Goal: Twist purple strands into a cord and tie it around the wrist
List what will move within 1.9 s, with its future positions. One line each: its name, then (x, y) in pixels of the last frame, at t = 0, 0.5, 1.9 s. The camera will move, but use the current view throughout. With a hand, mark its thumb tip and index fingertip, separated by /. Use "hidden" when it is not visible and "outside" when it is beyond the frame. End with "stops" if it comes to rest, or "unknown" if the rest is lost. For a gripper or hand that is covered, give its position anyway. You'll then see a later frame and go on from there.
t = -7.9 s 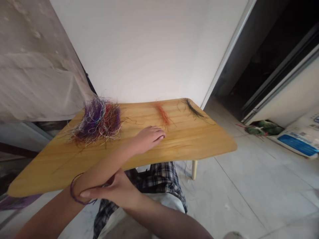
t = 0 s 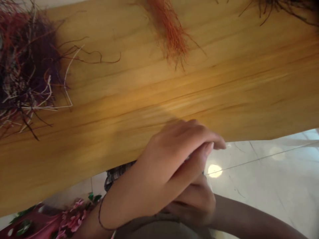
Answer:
left hand: (210, 147)/(227, 149) (179, 141)/(202, 144) (143, 109)/(164, 117)

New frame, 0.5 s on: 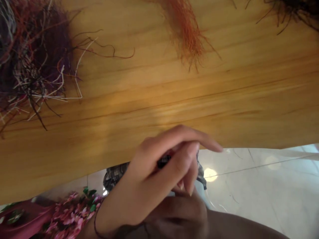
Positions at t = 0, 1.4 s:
left hand: (197, 143)/(220, 147) (163, 107)/(189, 117)

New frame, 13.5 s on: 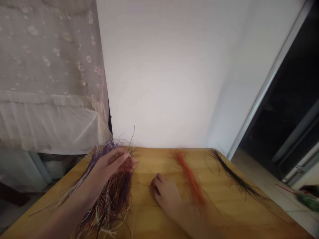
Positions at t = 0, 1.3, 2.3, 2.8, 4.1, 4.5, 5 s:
small bunch of black strands: (127, 154) (113, 151) (125, 158) (121, 155) (141, 167) (145, 164) (236, 121)
left hand: (131, 153)/(130, 157) (123, 149)/(118, 154) (129, 154)/(124, 167) (126, 151)/(126, 157) (147, 176)/(141, 183) (145, 174)/(146, 191) unknown
right hand: (156, 187)/(152, 186) (159, 144)/(155, 154) (133, 195)/(131, 200) (150, 150)/(143, 155) (136, 167)/(138, 175) (150, 153)/(149, 161) (247, 95)/(233, 103)

